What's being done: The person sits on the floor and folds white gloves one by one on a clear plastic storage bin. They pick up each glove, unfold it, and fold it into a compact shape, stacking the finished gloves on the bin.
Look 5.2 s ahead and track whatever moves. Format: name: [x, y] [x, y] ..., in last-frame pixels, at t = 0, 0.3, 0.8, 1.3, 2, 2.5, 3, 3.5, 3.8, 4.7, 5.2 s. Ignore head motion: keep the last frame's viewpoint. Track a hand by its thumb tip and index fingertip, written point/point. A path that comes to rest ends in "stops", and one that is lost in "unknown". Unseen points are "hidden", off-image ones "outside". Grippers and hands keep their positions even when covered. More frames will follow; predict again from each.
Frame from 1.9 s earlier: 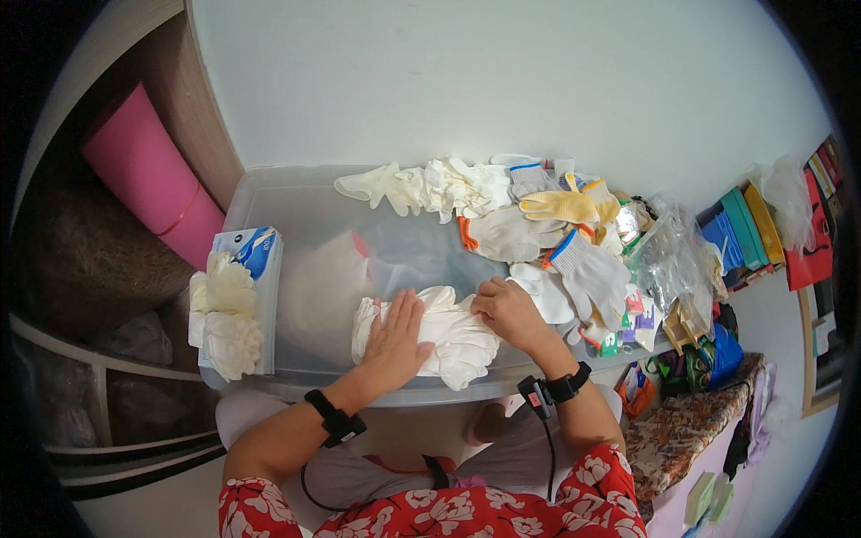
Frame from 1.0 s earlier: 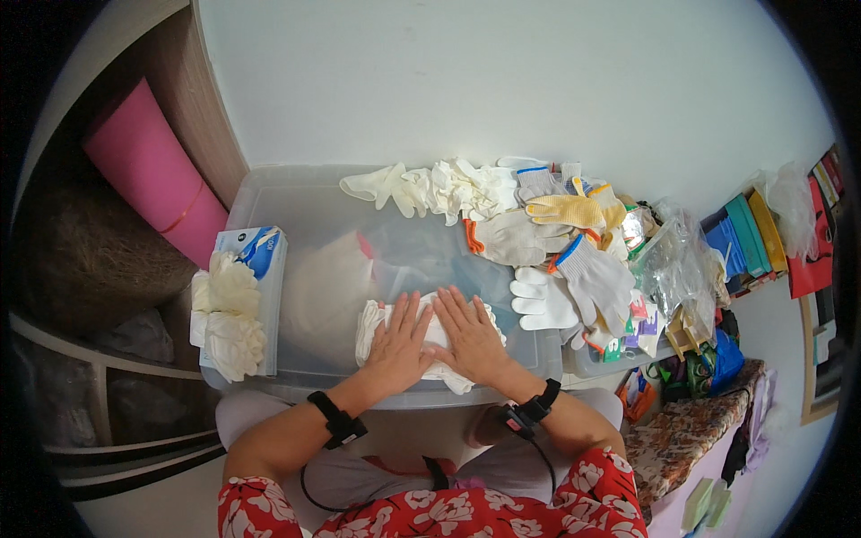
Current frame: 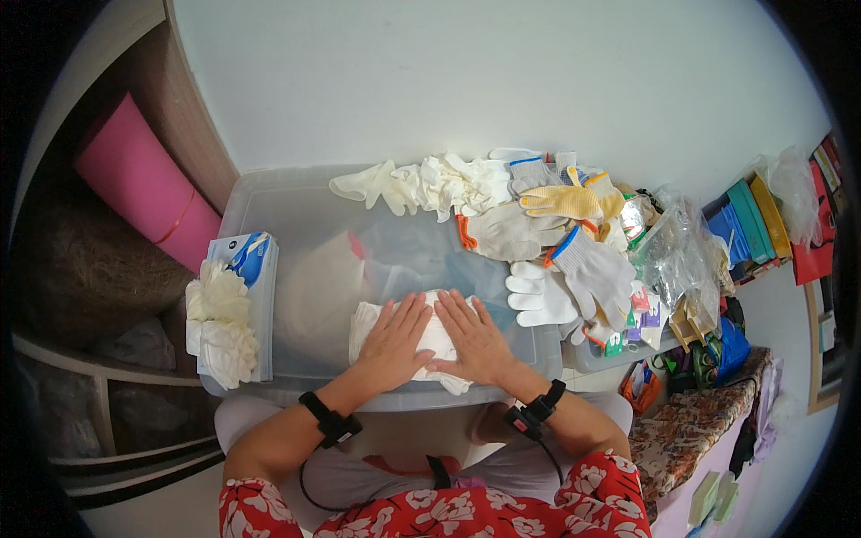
white latex glove: hidden hidden hidden hidden hidden hidden [487, 201] [484, 200] [486, 199] [422, 313] [409, 294]

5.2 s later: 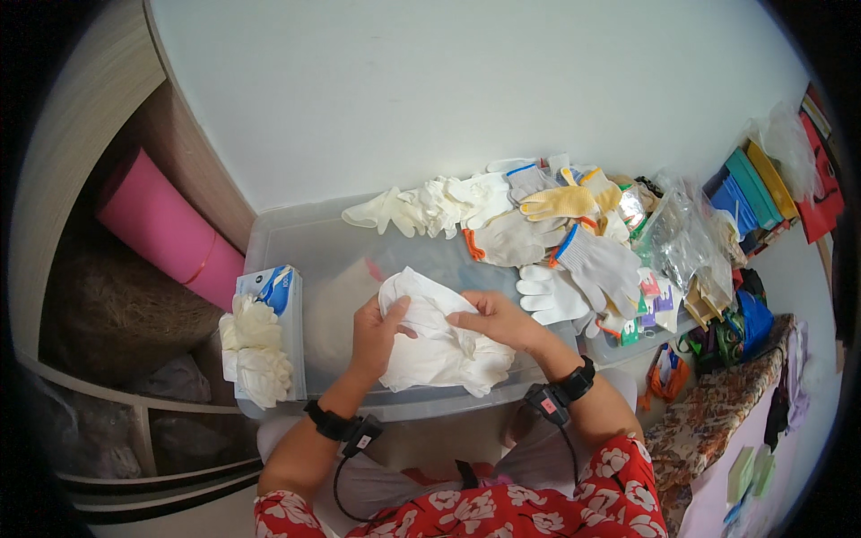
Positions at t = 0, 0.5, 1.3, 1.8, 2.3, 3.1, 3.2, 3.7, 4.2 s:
white latex glove: [425, 307] [432, 329] [445, 315] [451, 343] stops
left hand: [408, 301]/[413, 292] [407, 316]/[400, 278] [411, 325]/[415, 297] [411, 353]/[421, 335] [392, 355]/[399, 332] [425, 347]/[432, 327] [435, 353]/[440, 328] [439, 364]/[429, 322] [439, 365]/[429, 324]
right hand: [449, 319]/[440, 319] [464, 321]/[451, 322] [478, 297]/[471, 297] [475, 315]/[476, 312] [462, 306]/[471, 301] [456, 303]/[462, 295] [444, 319]/[444, 306] [441, 360]/[441, 312] [452, 376]/[454, 314]

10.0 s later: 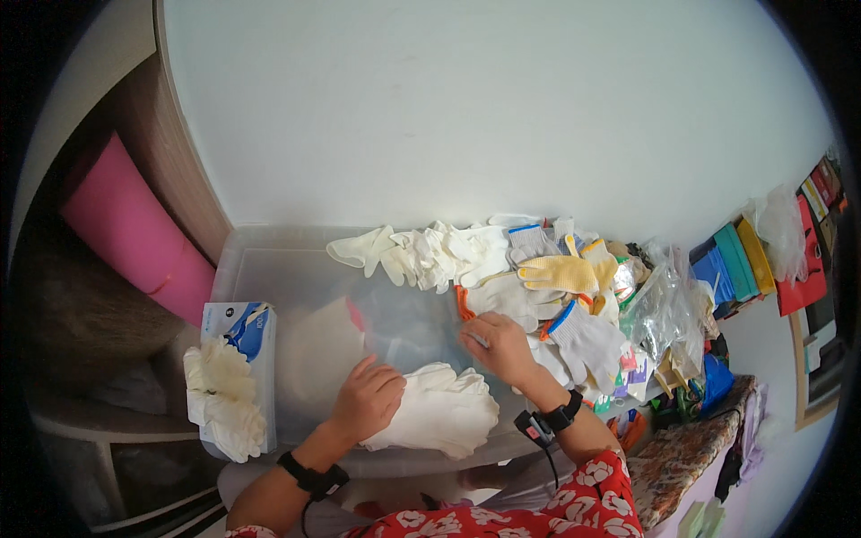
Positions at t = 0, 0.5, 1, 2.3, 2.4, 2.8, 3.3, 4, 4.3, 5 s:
white latex glove: [440, 258] [440, 258] [437, 258] [461, 376] [457, 378] [442, 357] [424, 361] [429, 370] [434, 372] [459, 412]
left hand: [400, 393]/[403, 383] [380, 380]/[381, 371] [377, 381]/[380, 372] [439, 400]/[432, 342] [444, 402]/[431, 342] [424, 391]/[423, 364] [406, 364]/[411, 345] [402, 353]/[413, 336] [412, 363]/[400, 324] [437, 408]/[442, 394]
right hand: [465, 340]/[466, 332] [452, 294]/[453, 286] [442, 292]/[444, 288] [493, 343]/[491, 335] [492, 347]/[488, 341] [493, 334]/[488, 332] [493, 339]/[490, 333] [455, 359]/[447, 356] [455, 360]/[439, 367] [482, 399]/[471, 394]

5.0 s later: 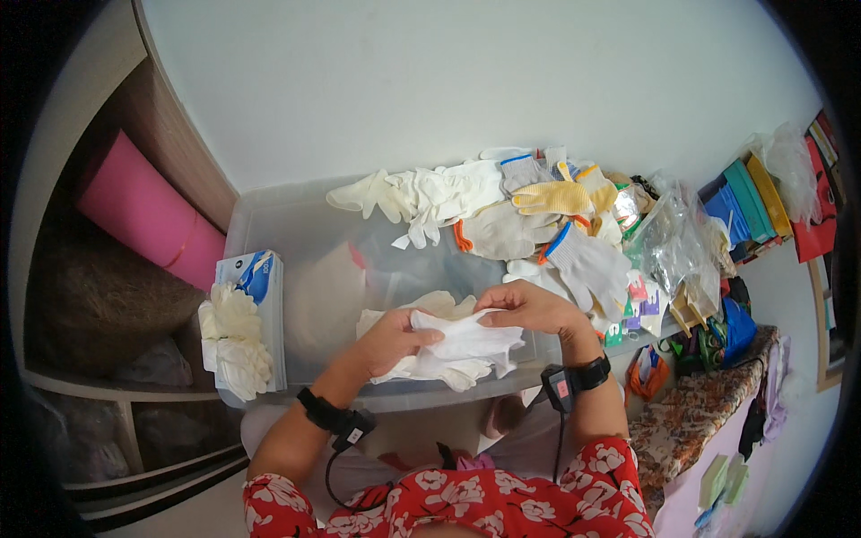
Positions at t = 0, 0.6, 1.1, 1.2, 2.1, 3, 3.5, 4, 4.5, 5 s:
white latex glove: [461, 340] [432, 340] [428, 337] [428, 336] [439, 339] [441, 340] [433, 339] stops
left hand: [437, 335]/[443, 323] [398, 335]/[390, 324] [386, 334]/[376, 320] [383, 335]/[374, 319] [422, 352]/[417, 311] [422, 355]/[416, 310] [424, 359]/[417, 312] [426, 360]/[418, 315] [438, 353]/[434, 310] [432, 357]/[428, 314]
right hand: [480, 322]/[470, 320] [460, 306]/[460, 304] [449, 296]/[454, 292] [450, 295]/[454, 291] [473, 317]/[473, 308] [498, 311]/[495, 303] [416, 358]/[412, 304] [435, 361]/[444, 307] stops

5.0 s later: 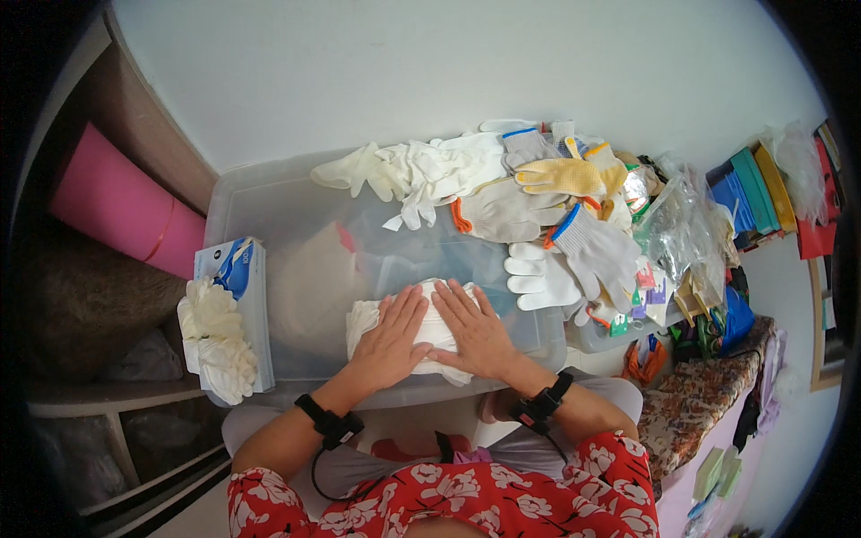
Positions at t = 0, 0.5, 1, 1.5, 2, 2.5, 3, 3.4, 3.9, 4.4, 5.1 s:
white latex glove: [420, 198] [420, 198] [420, 198] [420, 198] [420, 198] [420, 198] [428, 199] [441, 196] [452, 234] [427, 301] [376, 302]
left hand: [427, 347]/[422, 300] [425, 350]/[421, 304] [421, 350]/[420, 305] [423, 346]/[423, 304] [418, 324]/[415, 317] [396, 307]/[389, 306] [390, 309]/[383, 312] [391, 312]/[387, 313] [394, 303]/[390, 295] [394, 294]/[390, 270] [371, 278]/[375, 270]
right hand: [432, 353]/[439, 294] [431, 353]/[440, 294] [431, 353]/[439, 295] [436, 349]/[440, 294] [455, 285]/[451, 267] [448, 222]/[447, 211] [442, 202]/[450, 200] [454, 198]/[461, 200] [481, 215]/[482, 216] [473, 283]/[475, 283] [427, 307]/[429, 262]

